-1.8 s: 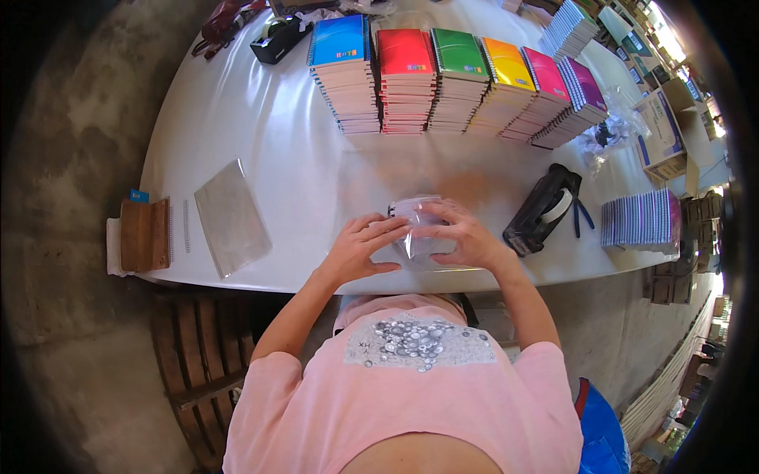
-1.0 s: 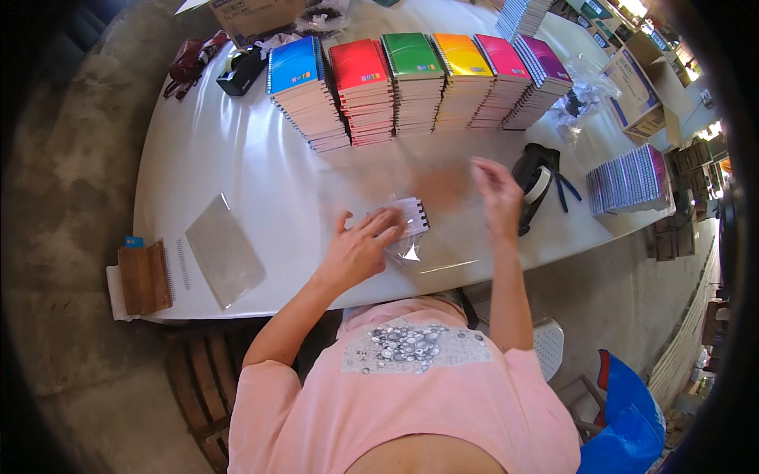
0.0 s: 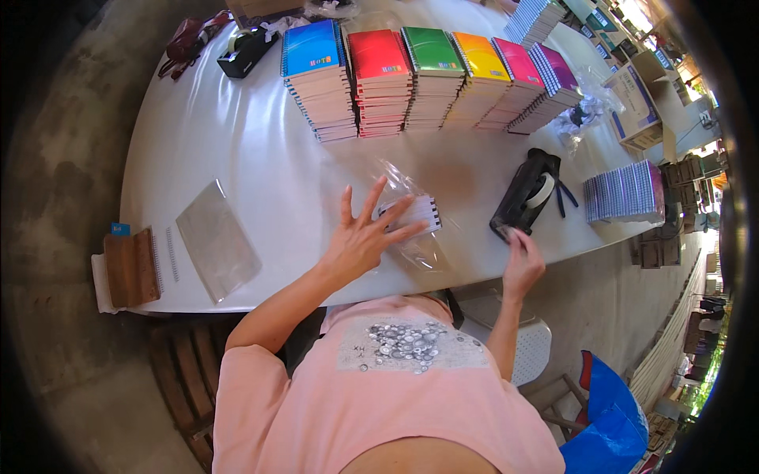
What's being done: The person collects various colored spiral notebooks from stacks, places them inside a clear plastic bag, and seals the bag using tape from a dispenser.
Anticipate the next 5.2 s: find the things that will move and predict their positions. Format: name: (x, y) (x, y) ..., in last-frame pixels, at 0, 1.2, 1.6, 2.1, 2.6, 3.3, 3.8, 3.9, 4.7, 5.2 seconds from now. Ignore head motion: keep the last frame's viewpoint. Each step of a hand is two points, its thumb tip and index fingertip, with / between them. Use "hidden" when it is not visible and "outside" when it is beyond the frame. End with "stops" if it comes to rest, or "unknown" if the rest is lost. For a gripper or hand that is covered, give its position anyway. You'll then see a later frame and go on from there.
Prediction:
left hand: (370, 251)/(424, 225) (412, 209)/(410, 198) (410, 225)/(372, 168) (413, 216)/(398, 177) (406, 199)/(399, 198) (401, 229)/(401, 195) (401, 240)/(413, 224) (405, 240)/(417, 225) (406, 244)/(413, 221) (399, 248)/(413, 221)
right hand: (513, 235)/(515, 231) (401, 240)/(428, 164) (417, 207)/(420, 157) (418, 175)/(411, 161) (415, 205)/(415, 197) (429, 220)/(417, 213) (532, 214)/(527, 214) (535, 212)/(525, 212) (468, 231)/(462, 233) (419, 234)/(411, 255)

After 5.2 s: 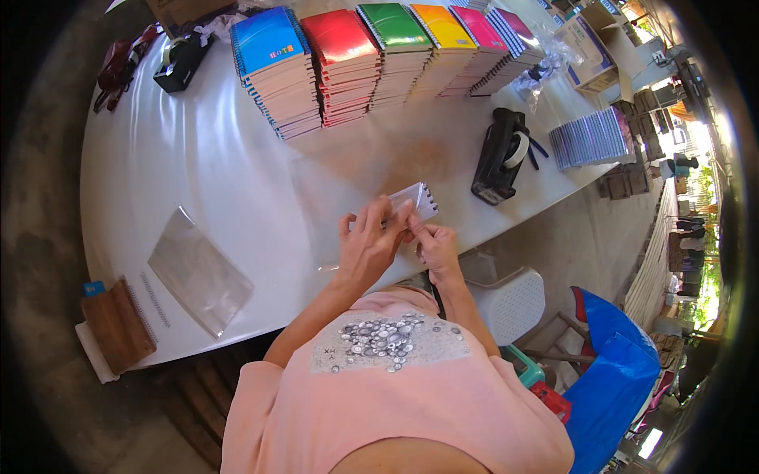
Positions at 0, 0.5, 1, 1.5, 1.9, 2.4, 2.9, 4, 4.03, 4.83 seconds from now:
plastic-wrapped notebook pack with purple cover: (409, 205) (437, 201) (640, 141) (626, 131) (637, 135) (641, 130) (617, 120) (607, 101) (607, 99) (621, 94)
stack of wrapped notebook packs: (588, 140) (588, 140) (588, 140) (588, 140) (588, 140) (588, 140) (583, 139) (574, 120) (573, 119) (587, 108)
left hand: (395, 234)/(406, 205) (418, 265)/(462, 259) (388, 233)/(374, 199) (395, 233)/(375, 194) (604, 152)/(594, 93) (626, 113)/(613, 101) (590, 113)/(579, 103) (576, 138)/(567, 96) (571, 137)/(561, 94) (399, 166)/(389, 139)
right hand: (412, 215)/(406, 238) (474, 215)/(451, 190) (659, 163)/(653, 150) (642, 144)/(639, 140) (612, 140)/(641, 161) (617, 138)/(640, 151) (553, 155)/(584, 175) (551, 132)/(580, 147) (551, 131)/(579, 144) (570, 125)/(587, 133)

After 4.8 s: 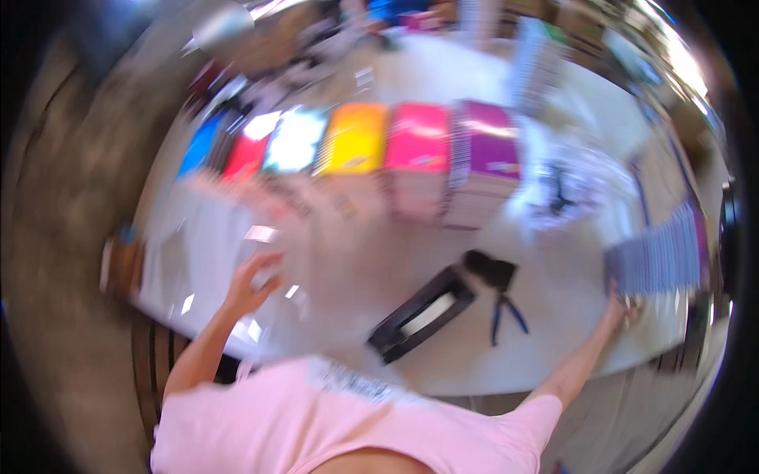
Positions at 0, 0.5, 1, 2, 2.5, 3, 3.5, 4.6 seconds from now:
stack of wrapped notebook packs: (646, 261) (630, 268) stops
blue spiral notebooks: (202, 145) (202, 145) (210, 146) (185, 257) (185, 254) (198, 224) (213, 258) (214, 225)
red spiral notebooks: (250, 145) (250, 145) (250, 145) (275, 148) (249, 122) (211, 274) (215, 251) (237, 263)
green spiral notebooks: (296, 140) (296, 140) (296, 140) (296, 140) (296, 140) (296, 140) (296, 140) (284, 152)
left hand: (278, 283)/(278, 256) (273, 336)/(263, 305) (226, 295)/(213, 262) (176, 254)/(206, 244) (172, 248)/(206, 238) (202, 278)/(226, 257) (198, 248)/(233, 242) (223, 274)/(248, 254)
right hand: (615, 283)/(635, 297) (609, 223)/(641, 216) (221, 178)/(211, 147) (276, 186)/(274, 145) (256, 152)/(257, 129) (228, 299)/(208, 278) (226, 277)/(213, 252) (332, 178)/(310, 138)

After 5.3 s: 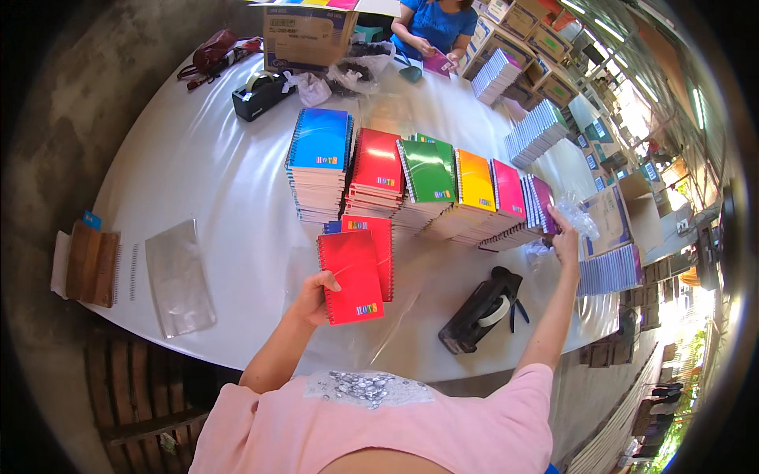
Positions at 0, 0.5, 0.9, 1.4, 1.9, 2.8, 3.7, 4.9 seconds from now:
blue spiral notebooks: (333, 228) (324, 248) (322, 253) (328, 243) (329, 239) (333, 231) (336, 234) (343, 254)
red spiral notebooks: (353, 275) (344, 282) (338, 250) (345, 240) (346, 227) (336, 257) (335, 254) hidden
purple spiral notebooks: (543, 204) (554, 199) (347, 288) (350, 282) (352, 272) (346, 278) (400, 249) (406, 274)
pink spiral notebooks: (509, 188) (509, 188) (509, 188) (511, 185) (508, 187) (376, 267) (373, 274) (344, 301)
yellow spiral notebook: (476, 180) (476, 180) (476, 180) (476, 180) (476, 180) (476, 180) (475, 183) (377, 301)
left hand: (335, 284)/(363, 264) (332, 292)/(353, 278) (333, 293)/(354, 281) (331, 289)/(355, 275) (336, 277)/(364, 261) (342, 275)/(376, 264) (353, 277)/(376, 265) (343, 297)/(369, 288)
right hand: (540, 232)/(550, 204) (554, 231)/(561, 225) (362, 321)/(356, 289) (507, 218)/(509, 184) (519, 205)/(519, 190) (400, 306)/(382, 286) (481, 213)/(481, 195) (541, 247)/(549, 233)

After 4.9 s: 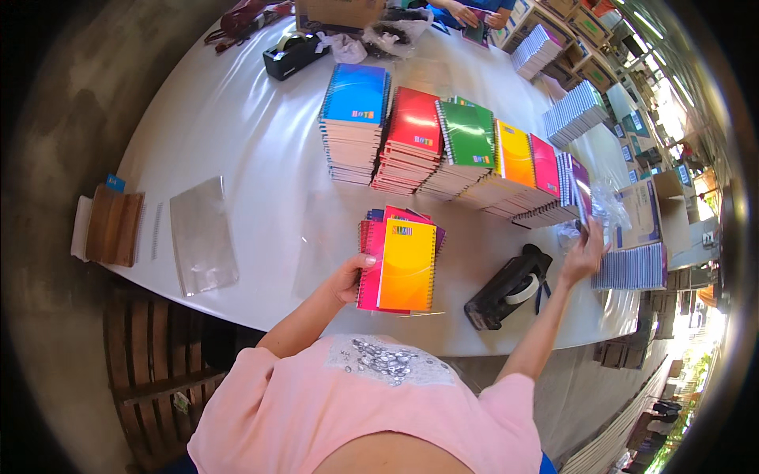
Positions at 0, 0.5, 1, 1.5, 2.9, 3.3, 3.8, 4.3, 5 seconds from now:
blue spiral notebooks: (375, 214) (375, 251) (376, 287) (385, 292) (382, 277) (381, 279) (381, 274) (381, 272) (385, 280)
red spiral notebooks: hidden hidden (384, 279) (384, 286) (383, 271) (381, 272) (382, 266) (382, 263) (386, 272)
purple spiral notebooks: (439, 239) (430, 260) (386, 271) (384, 279) (382, 264) (382, 265) (382, 259) (382, 256) (386, 265)
pink spiral notebooks: (372, 263) (346, 330) (385, 267) (382, 273) (381, 259) (381, 260) (380, 254) (379, 252) (384, 261)
yellow spiral notebook: (407, 265) (395, 290) (388, 255) (384, 263) (383, 249) (383, 249) (382, 244) (382, 242) (388, 251)
single purple spiral notebook: (580, 192) (353, 283) (386, 253) (382, 260) (383, 246) (382, 246) (380, 242) (380, 239) (386, 250)
left hand: (371, 260)/(398, 253) (343, 259)/(390, 259) (362, 277)/(371, 239) (387, 303)/(368, 242) (388, 287)/(370, 245) (384, 284)/(365, 246) (381, 281)/(363, 238) (371, 299)/(351, 268) (374, 288)/(365, 244)
right hand: (575, 229)/(585, 216) (407, 315)/(377, 309) (376, 297)/(403, 240) (375, 299)/(395, 250) (388, 296)/(423, 267) (389, 285)/(420, 253) (375, 281)/(390, 245) (375, 279)/(390, 245) (383, 284)/(400, 249)

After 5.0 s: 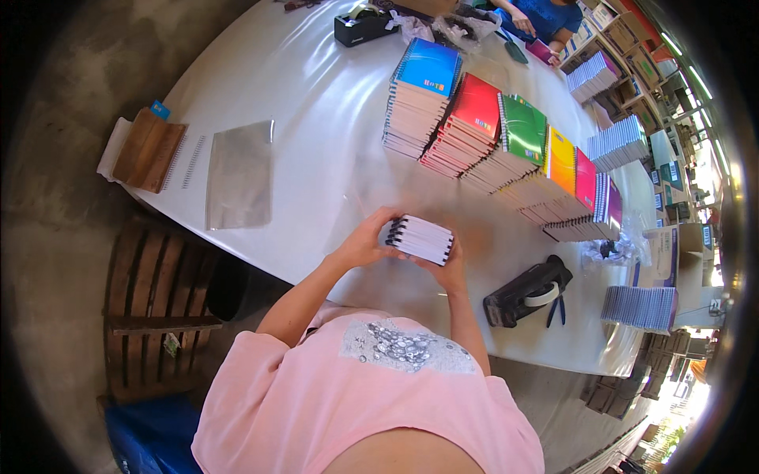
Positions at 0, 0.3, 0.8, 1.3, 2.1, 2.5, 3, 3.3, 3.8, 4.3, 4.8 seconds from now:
blue spiral notebooks: (416, 254) (423, 234) (422, 230) (415, 223) (417, 214) (416, 225) stops
clear plastic wrapping sheet: (403, 243) (403, 243) (403, 243) (397, 234) (418, 232) (428, 241) (438, 242) (425, 242) (425, 239) (434, 239) (437, 241)
left hand: (404, 259)/(405, 214) (404, 229)/(386, 189) (379, 232)/(378, 192) (366, 232)/(378, 190) (419, 260)/(420, 188) (399, 243)/(413, 216) (402, 245)/(421, 216) (412, 244)/(451, 225) (407, 240)/(440, 205) (404, 246)/(434, 216) (409, 242)/(435, 224)
right hand: (413, 258)/(437, 228) (423, 234)/(438, 211) (427, 223)/(426, 220) (420, 215)/(419, 213) (420, 211)/(452, 205) (441, 243)/(468, 246) (446, 267)/(453, 269) (426, 245)/(428, 240) (437, 236)/(441, 220) (465, 243)/(473, 231) (478, 249)/(497, 232)

